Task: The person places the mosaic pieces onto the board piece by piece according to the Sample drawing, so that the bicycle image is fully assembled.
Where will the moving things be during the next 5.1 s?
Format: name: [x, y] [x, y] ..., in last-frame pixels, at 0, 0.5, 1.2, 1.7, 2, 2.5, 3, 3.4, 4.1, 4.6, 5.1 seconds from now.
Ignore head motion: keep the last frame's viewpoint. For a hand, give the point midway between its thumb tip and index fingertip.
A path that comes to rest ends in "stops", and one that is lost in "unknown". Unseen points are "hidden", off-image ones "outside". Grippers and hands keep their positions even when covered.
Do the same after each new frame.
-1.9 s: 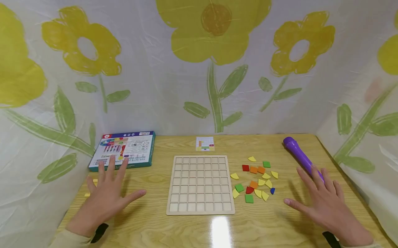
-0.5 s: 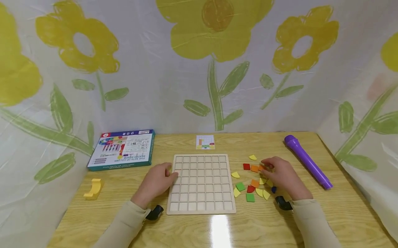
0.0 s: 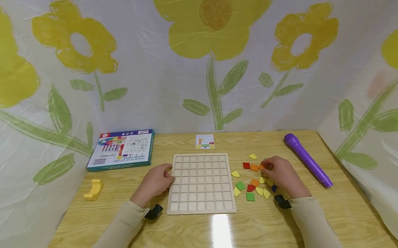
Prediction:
orange square tile: [262, 167] [261, 167] [238, 164] [196, 167] [186, 170] stops
right hand: [255, 167] [255, 168] [232, 164] [191, 167] [182, 169] [180, 170] [180, 170] [180, 170] [182, 169] [221, 165] [248, 164]

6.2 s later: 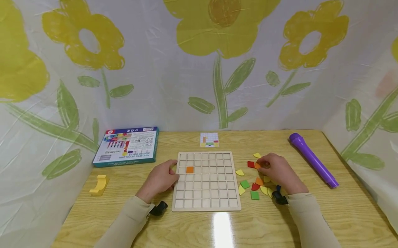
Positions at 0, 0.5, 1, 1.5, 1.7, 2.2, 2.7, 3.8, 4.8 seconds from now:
orange square tile: [257, 166] [257, 166] [228, 166] [196, 170] [191, 173] [189, 176] stops
right hand: [251, 166] [250, 166] [222, 167] [192, 170] [187, 173] [185, 174] [184, 175] [186, 175] [248, 177]

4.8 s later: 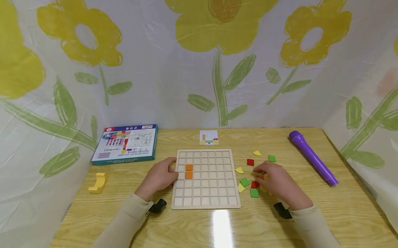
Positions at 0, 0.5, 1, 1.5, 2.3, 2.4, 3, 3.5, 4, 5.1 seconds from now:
orange square tile: [257, 179] [257, 179] [257, 178] [258, 177] [218, 175] [208, 176] [187, 183] stops
right hand: [248, 175] [250, 177] [251, 178] [251, 177] [212, 175] [204, 176] [182, 182] stops

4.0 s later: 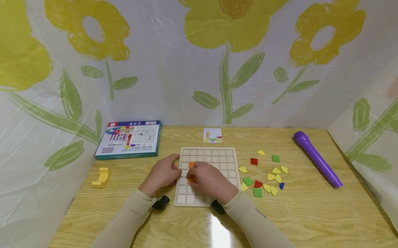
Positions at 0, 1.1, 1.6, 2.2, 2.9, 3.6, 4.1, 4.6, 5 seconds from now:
yellow quarter-circle tile: [278, 178] [278, 178] [278, 178] [278, 178] [278, 178] [278, 177] [277, 175] [260, 165] [215, 161]
right hand: [186, 180] [186, 180] [187, 178] [228, 171] [266, 180] [271, 178] [267, 175] [252, 166] [210, 162]

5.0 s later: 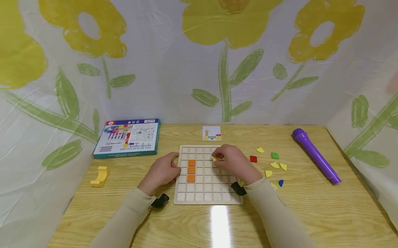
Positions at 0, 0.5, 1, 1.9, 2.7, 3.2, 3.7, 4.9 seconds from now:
yellow quarter-circle tile: [215, 159] [200, 162] stops
right hand: [210, 160] [193, 163] [192, 162] [192, 163] [193, 162] [216, 166] [256, 173] [265, 183]

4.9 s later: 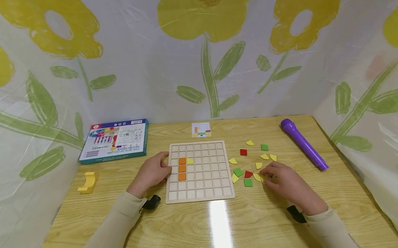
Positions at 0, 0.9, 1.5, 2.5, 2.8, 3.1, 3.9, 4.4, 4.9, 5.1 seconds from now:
yellow quarter-circle tile: [234, 178] [234, 178] [236, 179] [237, 181] [237, 180] [237, 179] [184, 179] [171, 186] stops
right hand: [255, 176] [230, 178] [232, 178] [232, 182] [231, 181] [231, 181] [182, 178] [168, 185] stops

